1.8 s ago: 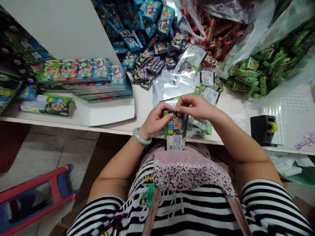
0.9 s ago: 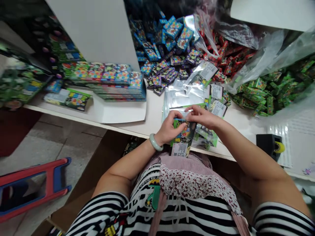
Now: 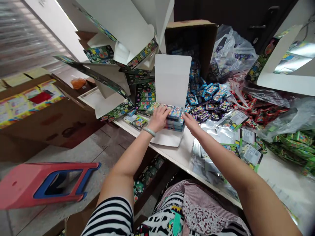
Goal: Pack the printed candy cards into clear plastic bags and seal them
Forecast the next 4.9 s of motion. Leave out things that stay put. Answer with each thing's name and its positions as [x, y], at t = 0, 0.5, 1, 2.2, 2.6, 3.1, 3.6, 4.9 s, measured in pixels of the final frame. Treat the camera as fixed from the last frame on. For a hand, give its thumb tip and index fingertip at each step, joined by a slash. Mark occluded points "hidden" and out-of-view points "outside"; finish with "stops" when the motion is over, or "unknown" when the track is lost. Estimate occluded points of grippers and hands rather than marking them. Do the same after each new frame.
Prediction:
clear bag with black and green printed card: hidden hidden hidden [229, 151] [223, 156] [225, 151] [225, 149] [226, 176]
left hand: [165, 116]/[170, 109] [154, 107]/[154, 106] [148, 105]/[146, 101] [203, 127]/[205, 131] [220, 145]/[217, 146] [221, 152]/[224, 141] [218, 146]/[223, 138] [223, 162]/[222, 152]
right hand: [182, 114]/[183, 112] [178, 113]/[185, 107] [192, 117]/[194, 109] [232, 147]/[236, 147] [239, 148]/[238, 142] [231, 152]/[228, 152] [234, 140]/[227, 141] [239, 172]/[240, 160]

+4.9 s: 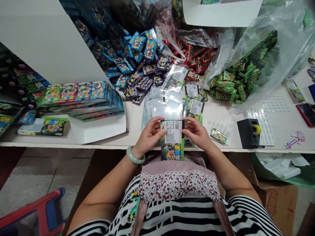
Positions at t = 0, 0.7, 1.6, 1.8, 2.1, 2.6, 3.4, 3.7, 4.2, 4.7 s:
clear bag with black and green printed card: [172, 140] [170, 144] [168, 147] [169, 147] [169, 148] [171, 146] [177, 143] [173, 141] [175, 142] [176, 147]
left hand: [166, 129]/[164, 120] [166, 127]/[165, 127] [164, 128]/[163, 131] [161, 134]/[165, 132] [163, 134]/[165, 128] [164, 134]/[167, 128] [170, 129]/[169, 125] [167, 127]/[165, 123] [169, 128]/[166, 124] [173, 129]/[172, 129]
right hand: [181, 131]/[182, 120] [177, 131]/[181, 131] [176, 127]/[177, 129] [176, 133]/[177, 131] [178, 134]/[177, 133] [179, 132]/[179, 132] [181, 128]/[181, 126] [226, 121]/[222, 119] [228, 127]/[228, 128] [176, 127]/[179, 128]

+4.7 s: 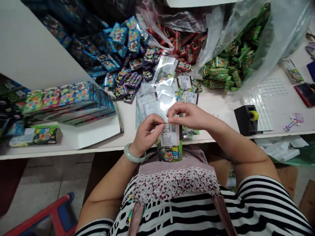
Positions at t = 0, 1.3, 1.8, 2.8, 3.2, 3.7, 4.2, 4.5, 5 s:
clear bag with black and green printed card: [170, 142] [150, 119] [155, 111] [154, 116] [157, 118] [155, 118] [144, 117] [141, 109] [145, 111]
small green candy box: hidden hidden [211, 96] [179, 102] [174, 114] hidden hidden hidden hidden
small red candy box: hidden hidden hidden hidden hidden hidden hidden [188, 57] [185, 97]
left hand: [165, 124]/[164, 125] [133, 111]/[128, 102] [142, 115]/[133, 108] [160, 125]/[156, 102] [162, 129]/[156, 105] [161, 127]/[154, 105] [151, 126]/[139, 103] [151, 119]/[135, 96] [155, 123]/[140, 100]
right hand: [167, 122]/[171, 122] [225, 87]/[232, 80] [212, 98]/[212, 93] [180, 107]/[181, 93] [175, 115]/[172, 101] [167, 106]/[167, 111] [182, 67]/[184, 64] [182, 63]/[185, 47] [181, 102]/[181, 92]

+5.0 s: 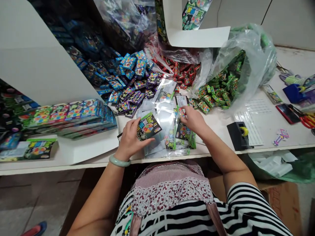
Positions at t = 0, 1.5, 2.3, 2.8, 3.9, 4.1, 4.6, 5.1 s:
clear bag with black and green printed card: [146, 127] [156, 136] [138, 137] [133, 135] [153, 132] [156, 134] [149, 133] [136, 133]
small red candy box: [182, 115] [171, 133] hidden hidden hidden hidden hidden hidden
small purple candy box: hidden hidden hidden [156, 99] [175, 124] [174, 131] hidden hidden
left hand: [154, 139]/[142, 117] [161, 148]/[155, 124] [147, 149]/[133, 124] [143, 147]/[128, 122] [159, 144]/[153, 120] [160, 146]/[155, 123] [157, 145]/[147, 121] [145, 145]/[130, 120]
right hand: [179, 119]/[178, 110] [172, 145]/[163, 125] [147, 99]/[148, 95] [160, 93]/[161, 91] [178, 133]/[168, 116] [176, 140]/[165, 125] [159, 121]/[152, 113] [141, 80]/[137, 69]

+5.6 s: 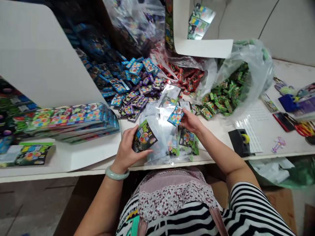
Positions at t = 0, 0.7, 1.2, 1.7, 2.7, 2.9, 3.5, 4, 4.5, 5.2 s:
clear bag with black and green printed card: [144, 137] [154, 136] [157, 139] [165, 146] [174, 162] [174, 161] [174, 157] [173, 167] [172, 162] [171, 164]
small blue candy box: [176, 116] [185, 131] [189, 125] [182, 145] [171, 148] [173, 147] [174, 139] [174, 151] [172, 147] [171, 150]
left hand: [152, 148]/[140, 124] [160, 149]/[152, 125] [163, 151]/[157, 127] [167, 158]/[164, 134] [171, 158]/[164, 145] [171, 157]/[168, 145] [171, 153]/[167, 140] [167, 153]/[166, 153] [168, 151]/[166, 147] [170, 150]/[164, 151]
right hand: [180, 107]/[177, 113] [188, 139]/[189, 127] [189, 137]/[188, 121] [184, 153]/[174, 137] [178, 151]/[176, 149] [178, 150]/[175, 148] [182, 145]/[183, 140] [182, 152]/[183, 154] [178, 151]/[180, 149] [172, 149]/[178, 149]

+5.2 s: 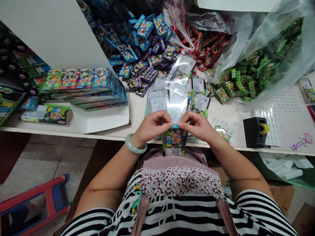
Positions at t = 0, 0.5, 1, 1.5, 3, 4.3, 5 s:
left hand: [175, 126]/[169, 127] [173, 126]/[169, 126] [174, 129]/[177, 128] [174, 127]/[176, 123] [177, 128]/[174, 125] [171, 126]/[170, 122] [169, 131]/[169, 121]
right hand: [177, 126]/[183, 127] [179, 127]/[181, 128] [181, 124]/[185, 126] [182, 118]/[184, 121] [183, 122]/[183, 124] [182, 127]/[177, 127] [185, 127]/[184, 123]

